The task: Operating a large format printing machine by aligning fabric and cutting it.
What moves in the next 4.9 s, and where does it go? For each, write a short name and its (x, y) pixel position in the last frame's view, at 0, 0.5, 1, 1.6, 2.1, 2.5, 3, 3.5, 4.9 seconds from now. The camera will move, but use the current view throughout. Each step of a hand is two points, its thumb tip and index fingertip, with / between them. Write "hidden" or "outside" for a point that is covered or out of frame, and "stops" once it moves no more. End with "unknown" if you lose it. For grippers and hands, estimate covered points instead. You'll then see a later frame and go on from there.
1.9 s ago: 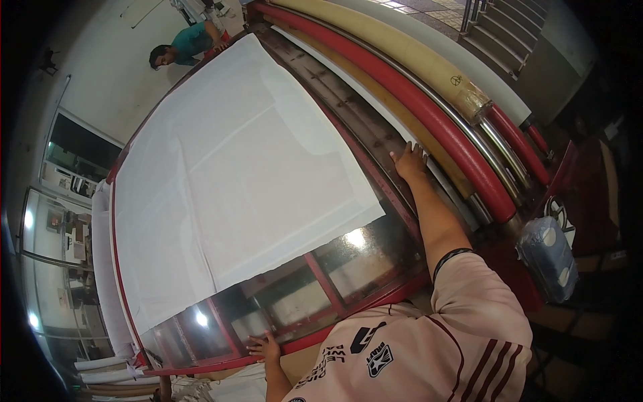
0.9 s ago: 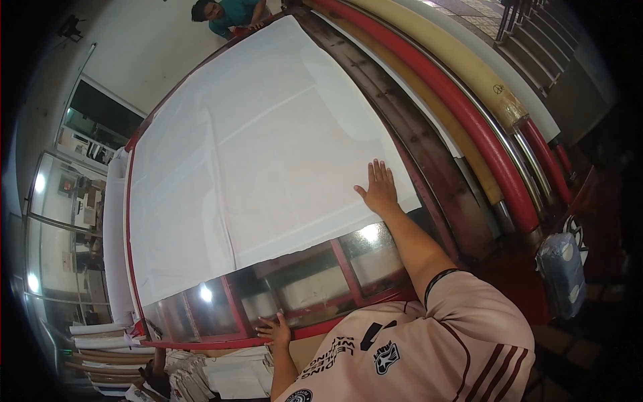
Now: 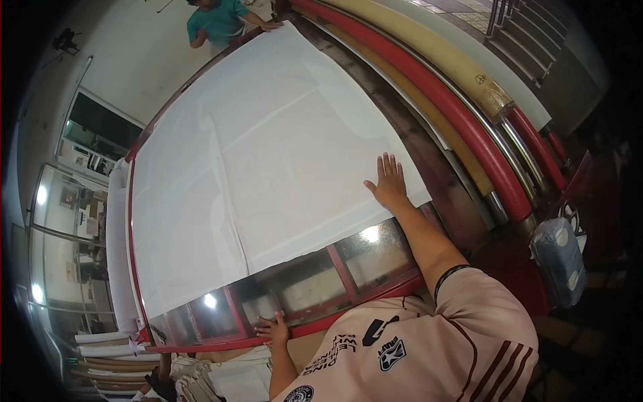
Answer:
white fabric sheet: (266, 164) (274, 163) (290, 159) (297, 152) (294, 151) (291, 153) stops
left hand: (277, 311)/(257, 318) (274, 313)/(256, 319) (284, 299)/(263, 292) (330, 258)/(312, 241) (333, 257)/(313, 240) stops
right hand: (367, 180)/(382, 157) (378, 172)/(399, 153) (404, 161)/(424, 144) unknown

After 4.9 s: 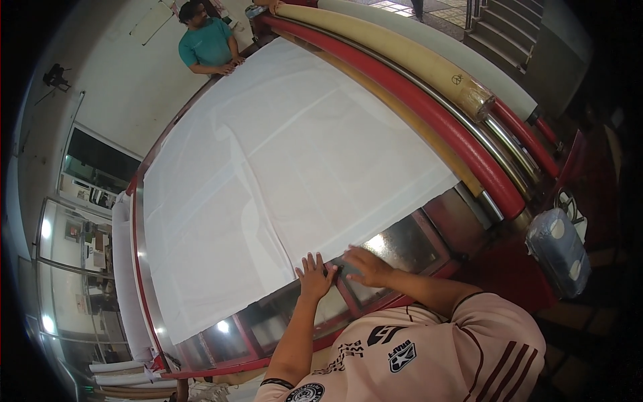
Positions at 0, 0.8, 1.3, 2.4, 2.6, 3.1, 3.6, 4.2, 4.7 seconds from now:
long cardboard tube with taped end: (395, 43) (392, 45) (382, 41) (225, 137) (199, 170) (179, 204) (163, 230) (161, 244) (169, 245)
right hand: (348, 277)/(344, 257) (463, 97)/(487, 74) (465, 105)/(484, 84) (286, 211)/(305, 180) (241, 249)/(268, 226) (213, 274)/(231, 259) (195, 304)/(204, 292) (191, 318)/(191, 306) (200, 320)/(197, 309)

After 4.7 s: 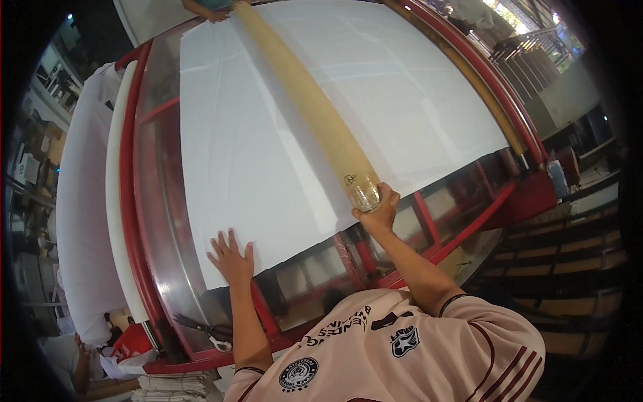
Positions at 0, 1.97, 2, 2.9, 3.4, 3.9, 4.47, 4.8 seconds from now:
long cardboard tube with taped end: (306, 95) (299, 94) (299, 94) (299, 94) (299, 94) (299, 94) (330, 99) (361, 95)
blue plastic-wrapped weight: (558, 179) (558, 179) (558, 179) (558, 179) (559, 177) (552, 176) (509, 217) (467, 239)
left hand: (249, 244)/(229, 230) (410, 217)/(404, 198) (414, 210)/(407, 192) (402, 205)/(396, 193) (429, 184)/(422, 172) (429, 183)/(422, 167) (387, 189)/(373, 174) (415, 185)/(417, 172)
right hand: (357, 210)/(379, 184) (434, 188)/(440, 169) (434, 189)/(439, 170) (461, 173)/(463, 158) (551, 169)/(562, 163) (556, 189)/(561, 174) (514, 233)/(526, 216) (477, 255)/(487, 229)

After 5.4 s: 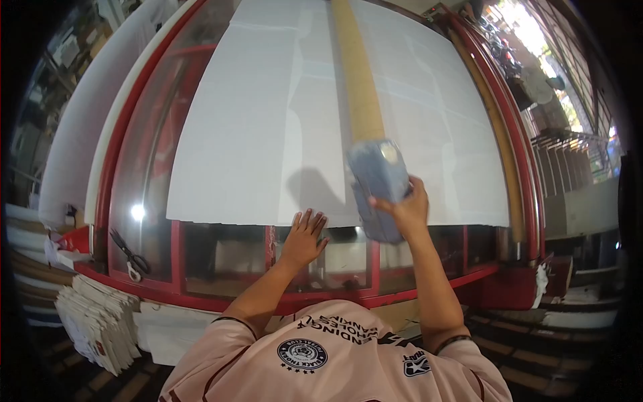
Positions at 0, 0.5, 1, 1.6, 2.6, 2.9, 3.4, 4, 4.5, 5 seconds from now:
long cardboard tube with taped end: (360, 80) (360, 80) (375, 108) (365, 81) stops
blue plastic-wrapped weight: (380, 188) (328, 124) (337, 124) stops
left hand: (327, 239)/(323, 218) (328, 241)/(326, 223) (320, 236)/(321, 221) (334, 238)/(330, 216) (256, 296)/(235, 284) (224, 285)/(205, 271) (245, 289)/(227, 266) (119, 252)/(108, 245) (109, 277)/(103, 269) (266, 374)/(264, 371)
right hand: (372, 201)/(405, 178) (317, 118)/(350, 113) (380, 227)/(395, 207) (434, 229)/(446, 216) (431, 231)/(446, 221) (402, 256)/(421, 247) (336, 278)/(356, 263) (270, 292)/(296, 273) (269, 303)/(268, 276) (264, 294)/(258, 274)

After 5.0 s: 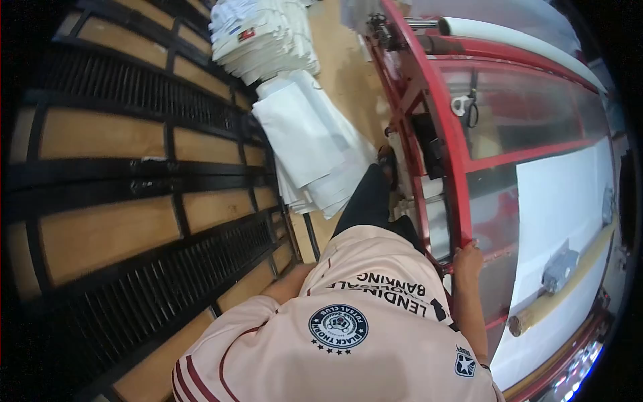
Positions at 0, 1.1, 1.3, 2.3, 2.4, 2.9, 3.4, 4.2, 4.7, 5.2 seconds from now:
red jersey-print transfer paper: (527, 42) (527, 42) (527, 42) (518, 43) (520, 50) (528, 71) (565, 110) (568, 175) (571, 206) (569, 212)
left hand: (322, 250)/(319, 244) (398, 126)/(398, 112) (438, 57)/(436, 47) (475, 18)/(470, 8) (491, 47)/(502, 37) (473, 70)/(487, 65) (467, 66)/(463, 68) (492, 75)/(484, 86) (518, 149)/(516, 156) (528, 241)/(523, 250)
right hand: (461, 250)/(478, 240) (460, 230)/(473, 224) (468, 137)/(489, 130) (498, 80)/(510, 86) (514, 55)/(520, 68) (521, 80)/(519, 83) (598, 197)/(596, 198) (528, 393)/(527, 391) unknown

